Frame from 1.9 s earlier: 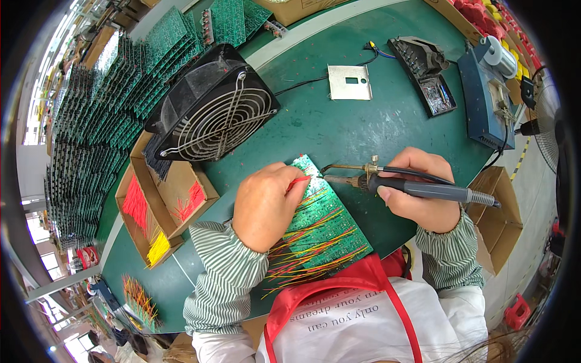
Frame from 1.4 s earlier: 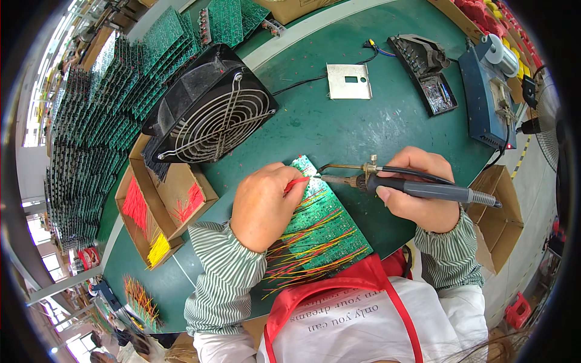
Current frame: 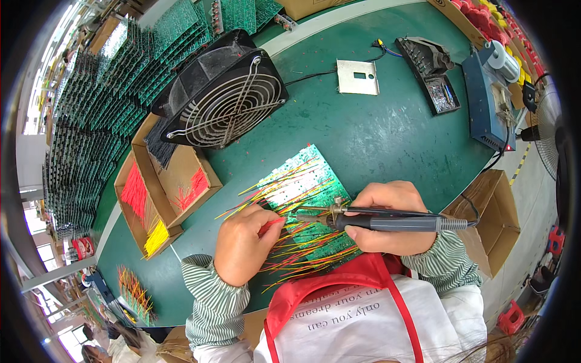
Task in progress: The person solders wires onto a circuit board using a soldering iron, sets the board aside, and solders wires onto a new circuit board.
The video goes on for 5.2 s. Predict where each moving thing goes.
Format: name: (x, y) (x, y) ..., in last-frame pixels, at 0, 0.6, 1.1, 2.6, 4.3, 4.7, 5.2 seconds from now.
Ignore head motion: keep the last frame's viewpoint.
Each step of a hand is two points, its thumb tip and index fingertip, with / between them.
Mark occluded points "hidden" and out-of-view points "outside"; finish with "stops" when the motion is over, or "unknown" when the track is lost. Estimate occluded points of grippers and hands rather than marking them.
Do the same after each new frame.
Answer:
grey soldering iron with solder feeder: (383, 221) (397, 218) (395, 217) (407, 217) (412, 211) (414, 209) (428, 205)
small bunch of short red wires: (270, 224) (284, 216) (285, 215) (284, 213) (301, 205) (301, 204) (313, 196)
left hand: (280, 224)/(275, 220) (293, 215)/(288, 211) (296, 214)/(290, 211) (293, 214)/(288, 209) (308, 206)/(303, 203) (306, 206)/(301, 203) (315, 200)/(310, 196)
right hand: (353, 229)/(359, 216) (370, 223)/(377, 210) (369, 224)/(374, 211) (379, 223)/(386, 209) (385, 214)/(392, 203) (386, 215)/(393, 201) (401, 209)/(407, 196)

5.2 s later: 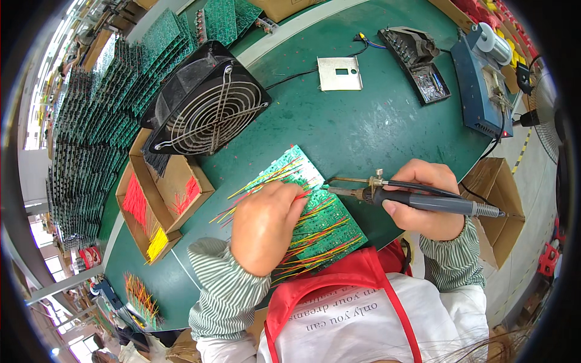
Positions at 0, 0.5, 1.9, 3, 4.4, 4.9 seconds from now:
grey soldering iron with solder feeder: (416, 200) (414, 196) (382, 240) (395, 234) (412, 224) (425, 221)
small bunch of short red wires: (299, 196) (302, 194) (273, 242) (286, 234) (304, 222) (318, 215)
left hand: (301, 200)/(296, 196) (311, 194)/(303, 191) (284, 242)/(279, 239) (295, 234)/(291, 230) (310, 224)/(305, 221) (322, 218)/(317, 214)
right hand: (387, 205)/(394, 192) (384, 202)/(390, 189) (354, 250)/(359, 238) (370, 244)/(377, 232) (386, 232)/(393, 218) (400, 227)/(406, 213)

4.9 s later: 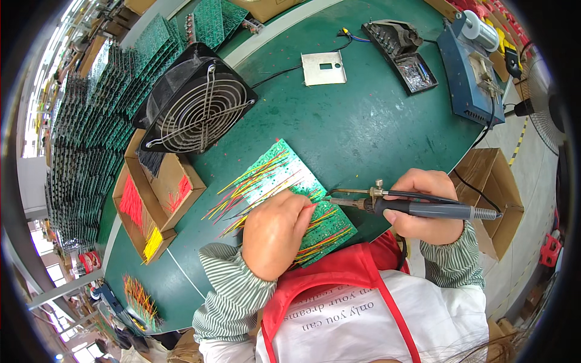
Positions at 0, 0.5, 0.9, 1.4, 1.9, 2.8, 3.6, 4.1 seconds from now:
grey soldering iron with solder feeder: (414, 208) (415, 204) (391, 210) (340, 255) (334, 238) (366, 239) (377, 234) (382, 229)
small bunch of short red wires: (307, 207) (308, 202) hidden hidden hidden (265, 242) (251, 245) (278, 235)
left hand: (311, 210)/(306, 206) (312, 206)/(306, 203) (272, 212)/(272, 203) (229, 173)/(222, 172) (220, 246)/(214, 244) (273, 242)/(269, 239) (265, 241)/(262, 239) (287, 233)/(281, 231)
right hand: (388, 214)/(394, 200) (389, 209)/(395, 195) (358, 215)/(360, 198) (312, 247)/(316, 233) (318, 246)/(319, 225) (340, 250)/(346, 235) (350, 246)/(355, 231) (355, 238)/(361, 225)

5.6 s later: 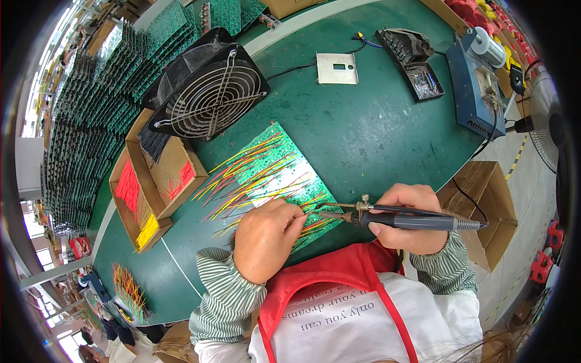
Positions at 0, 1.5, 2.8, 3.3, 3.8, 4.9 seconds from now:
grey soldering iron with solder feeder: (401, 221) (418, 209) (408, 204) (411, 207) (408, 203) (408, 202)
left hand: (302, 219)/(298, 217) (221, 204)/(220, 201) (178, 157)/(179, 156) (180, 159)/(178, 155) (178, 174)/(178, 161) (185, 161)/(181, 158)
right hand: (373, 228)/(381, 214) (396, 212)/(403, 199) (383, 209)/(390, 196) (386, 212)/(393, 199) (386, 209)/(391, 194) (384, 207)/(391, 194)

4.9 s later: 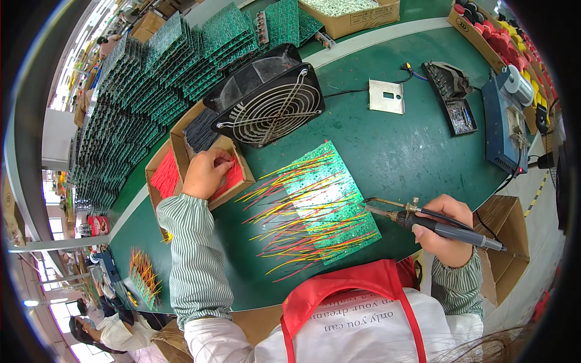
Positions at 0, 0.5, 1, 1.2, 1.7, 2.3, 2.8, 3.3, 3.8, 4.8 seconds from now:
grey soldering iron with solder feeder: (437, 228) (437, 228) (437, 227) (437, 227) (428, 232) (407, 245) (413, 279) (406, 276) (415, 276) (426, 270)
small bunch of short red wires: (224, 164) (215, 157) (214, 153) (209, 151) (303, 244) (354, 273) (310, 261) (311, 262) (310, 262) (329, 258)
left hand: (230, 163)/(226, 160) (220, 159)/(217, 157) (221, 152)/(222, 148) (217, 152)/(219, 150) (307, 248)/(307, 244) (357, 279)/(359, 273) (318, 263)/(315, 259) (320, 263)/(317, 261) (319, 265)/(316, 262) (333, 260)/(332, 255)
right hand: (416, 231)/(424, 220) (417, 230)/(423, 218) (417, 229)/(424, 217) (418, 231)/(424, 219) (406, 235)/(412, 221) (384, 251)/(393, 233) (392, 284)/(400, 273) (383, 280)/(391, 271) (394, 281)/(402, 271) (405, 273)/(413, 263)

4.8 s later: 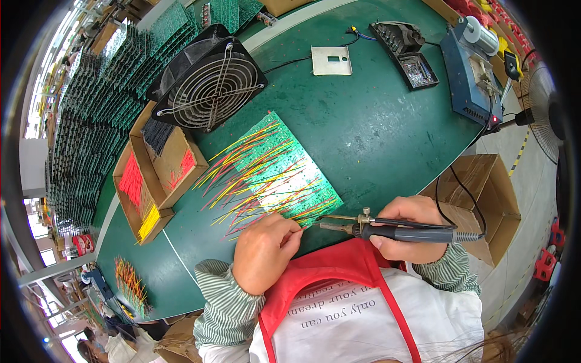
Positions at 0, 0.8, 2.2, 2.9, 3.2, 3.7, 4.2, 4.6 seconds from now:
grey soldering iron with solder feeder: (399, 233) (405, 226) (426, 217) (388, 184) (376, 177) (359, 175) (363, 164) (360, 162)
green circuit board with red and yellow wires: (283, 172) (283, 172) (283, 172) (283, 172) (283, 172) (272, 175) (134, 242) (127, 294)
small bunch of short red wires: (292, 233) (310, 222) (322, 212) hidden hidden hidden hidden hidden
left hand: (297, 234)/(295, 230) (312, 224)/(308, 222) (325, 214)/(321, 212) (171, 161)/(170, 157) (213, 148)/(211, 140) (222, 181)/(215, 167) (122, 278)/(123, 273) (143, 299)/(149, 296)
right hand: (375, 239)/(383, 226) (384, 232)/(391, 220) (404, 221)/(411, 209) (362, 186)/(368, 170) (351, 180)/(359, 162) (339, 180)/(350, 157) (354, 173)/(358, 154) (355, 169)/(357, 151)

